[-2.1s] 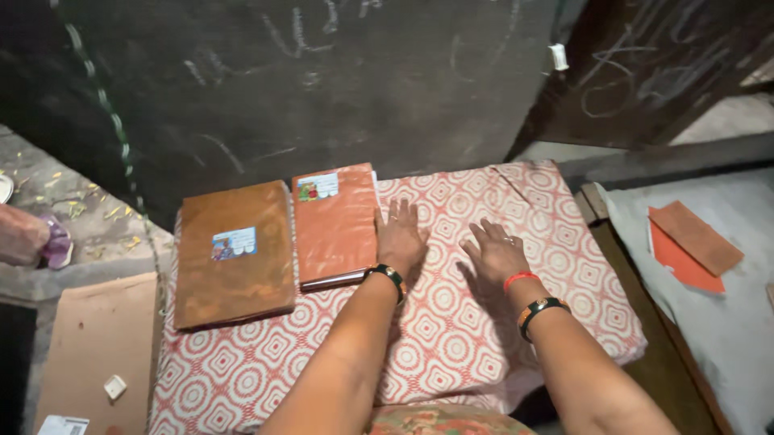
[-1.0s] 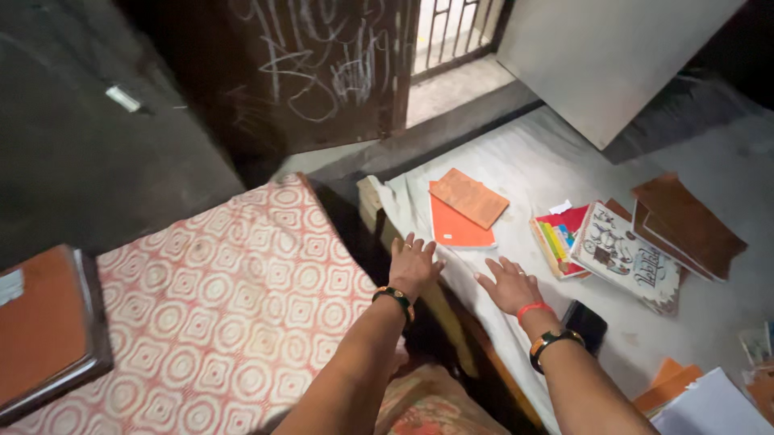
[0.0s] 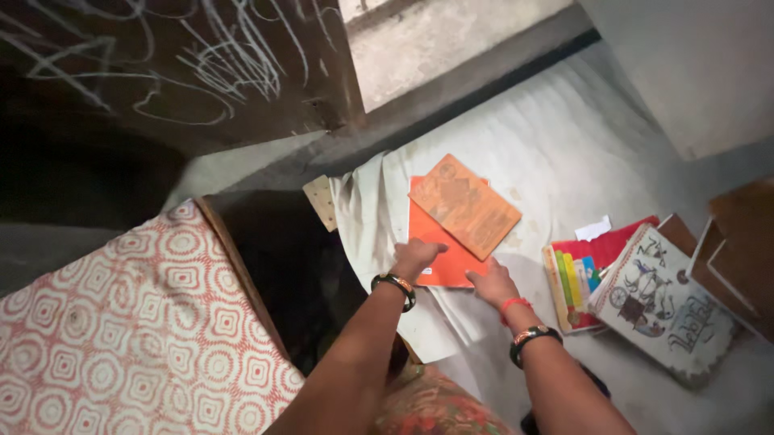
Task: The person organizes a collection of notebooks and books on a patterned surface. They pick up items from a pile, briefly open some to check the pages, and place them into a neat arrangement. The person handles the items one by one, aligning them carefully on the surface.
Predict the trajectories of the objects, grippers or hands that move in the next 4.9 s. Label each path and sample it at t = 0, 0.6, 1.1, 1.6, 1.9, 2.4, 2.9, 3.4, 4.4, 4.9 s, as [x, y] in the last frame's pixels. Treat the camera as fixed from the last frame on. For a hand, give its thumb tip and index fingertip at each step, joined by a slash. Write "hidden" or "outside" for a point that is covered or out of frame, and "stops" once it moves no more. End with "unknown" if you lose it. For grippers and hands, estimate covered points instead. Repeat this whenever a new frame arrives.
glossy orange notebook: [445, 237] [456, 234] [397, 282] [224, 380] [184, 386] [101, 408] [130, 419] [96, 384] [47, 329] [56, 316]
left hand: [443, 249]/[415, 238] [444, 245]/[436, 239] [338, 260]/[361, 258] [185, 375]/[243, 344] [123, 422]/[175, 379] [44, 421]/[67, 393] outside/[98, 408] [49, 432]/[12, 395] [103, 390]/[55, 333] [100, 365]/[56, 308]
right hand: [467, 273]/[487, 257] [488, 265]/[483, 277] [449, 290]/[432, 270] [260, 353]/[242, 340] [257, 325]/[242, 322] [142, 366]/[145, 366] [185, 396]/[189, 387] [166, 352]/[174, 327] [104, 349]/[100, 292] [109, 328]/[82, 275]

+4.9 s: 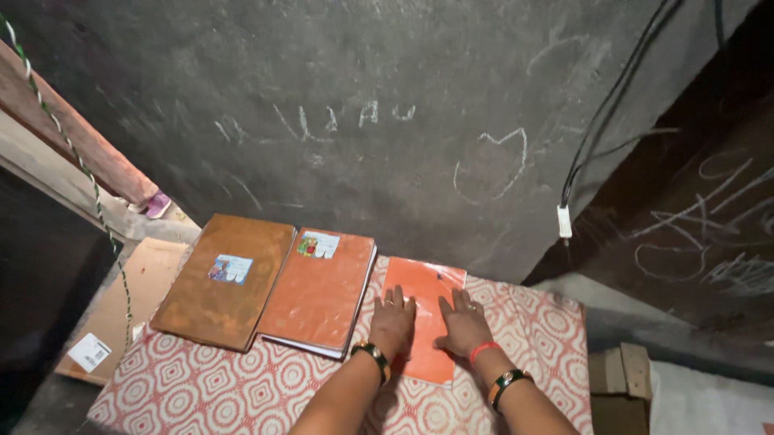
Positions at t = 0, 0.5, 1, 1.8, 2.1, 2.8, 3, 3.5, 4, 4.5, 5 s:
left hand: [406, 367]/[405, 303] [407, 330]/[412, 290] [393, 343]/[408, 296] [397, 359]/[408, 321] [386, 388]/[405, 342] outside outside outside outside outside outside
right hand: [436, 349]/[443, 298] [440, 356]/[442, 289] [426, 366]/[427, 296] [422, 393]/[428, 342] [427, 399]/[438, 364] outside outside outside outside outside outside

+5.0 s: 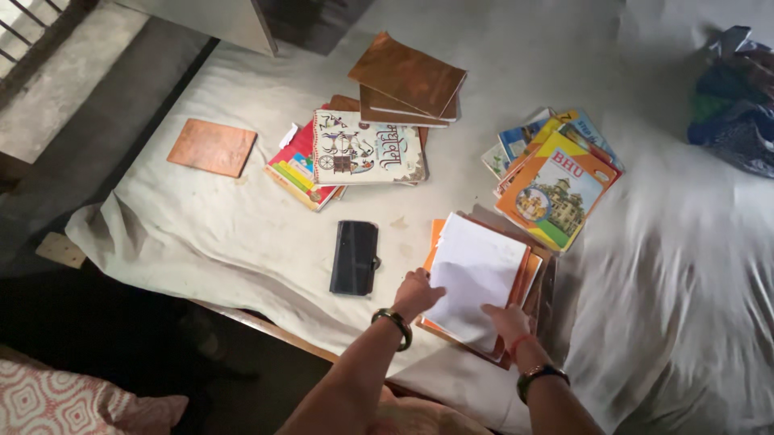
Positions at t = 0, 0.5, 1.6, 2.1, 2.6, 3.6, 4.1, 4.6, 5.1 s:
white coverless notebook: [474, 280] [449, 284] outside outside outside outside outside outside outside
left hand: [443, 293]/[427, 279] [418, 295]/[425, 270] outside outside outside outside outside outside outside
right hand: [484, 305]/[499, 313] [488, 281]/[483, 288] [297, 381]/[287, 357] outside outside outside outside outside outside

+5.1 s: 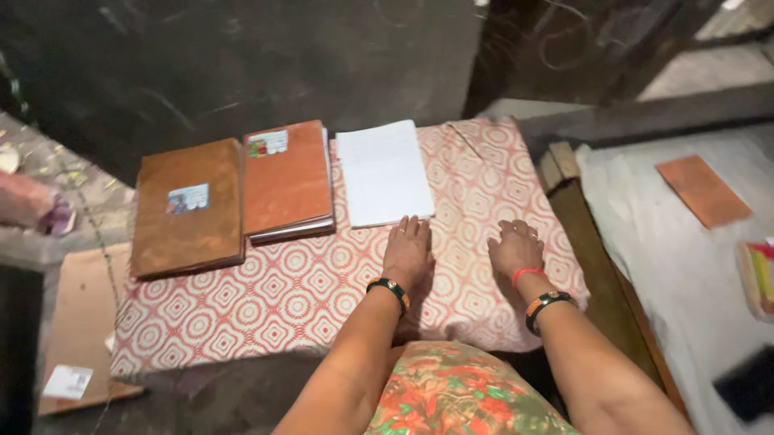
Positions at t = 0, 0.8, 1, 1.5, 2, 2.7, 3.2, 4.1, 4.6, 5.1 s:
left hand: [432, 255]/[424, 221] [630, 339]/[650, 302] [693, 401]/[719, 366] outside outside outside/[767, 413] outside outside outside outside
right hand: [490, 242]/[503, 224] [691, 371]/[717, 361] outside outside outside outside outside outside outside outside

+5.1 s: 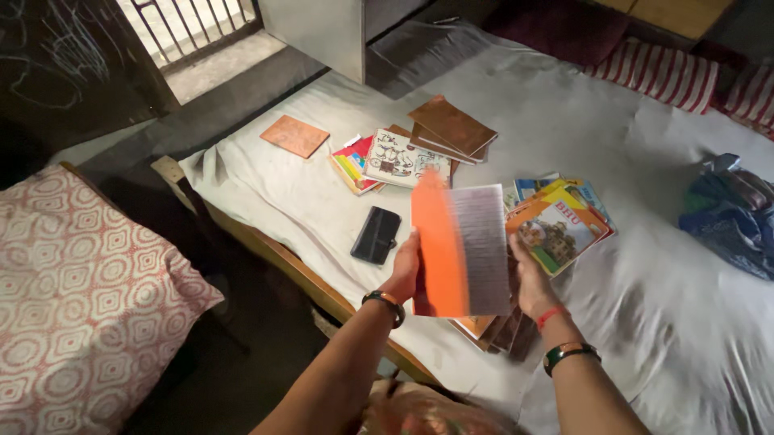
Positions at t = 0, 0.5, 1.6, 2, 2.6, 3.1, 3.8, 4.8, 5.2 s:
glossy orange notebook: [458, 249] [465, 252] [416, 252] [377, 251] [295, 239] [219, 263] [103, 255] [100, 236] [99, 235]
left hand: [419, 230]/[430, 240] [410, 231]/[442, 247] [366, 245]/[400, 250] [332, 254]/[362, 255] [263, 244]/[286, 239] [187, 270]/[175, 269] [67, 273]/[47, 274] [78, 258]/[49, 257] [83, 254]/[48, 258]
right hand: [513, 241]/[503, 237] [501, 242]/[491, 237] [488, 237]/[480, 233] [446, 219]/[434, 222] [363, 181]/[340, 200] [256, 234]/[258, 239] [147, 232]/[148, 234] [131, 194]/[129, 178] [136, 191]/[132, 186]

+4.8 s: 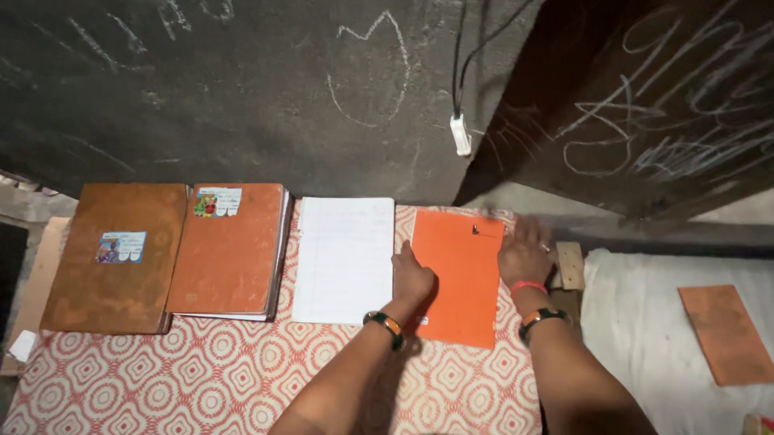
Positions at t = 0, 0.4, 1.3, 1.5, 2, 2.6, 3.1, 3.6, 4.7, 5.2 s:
left hand: [422, 268]/[403, 239] [427, 269]/[403, 240] [430, 281]/[407, 245] [438, 283]/[415, 241] [474, 346]/[488, 288] [464, 329]/[473, 276] [461, 318]/[471, 274] [465, 334]/[460, 284] outside outside
right hand: [502, 239]/[512, 217] [499, 217]/[498, 204] [520, 199]/[526, 206] [500, 235]/[506, 218] [476, 245]/[483, 219] [479, 277]/[484, 253] [481, 280]/[483, 252] [471, 319]/[473, 289] outside outside

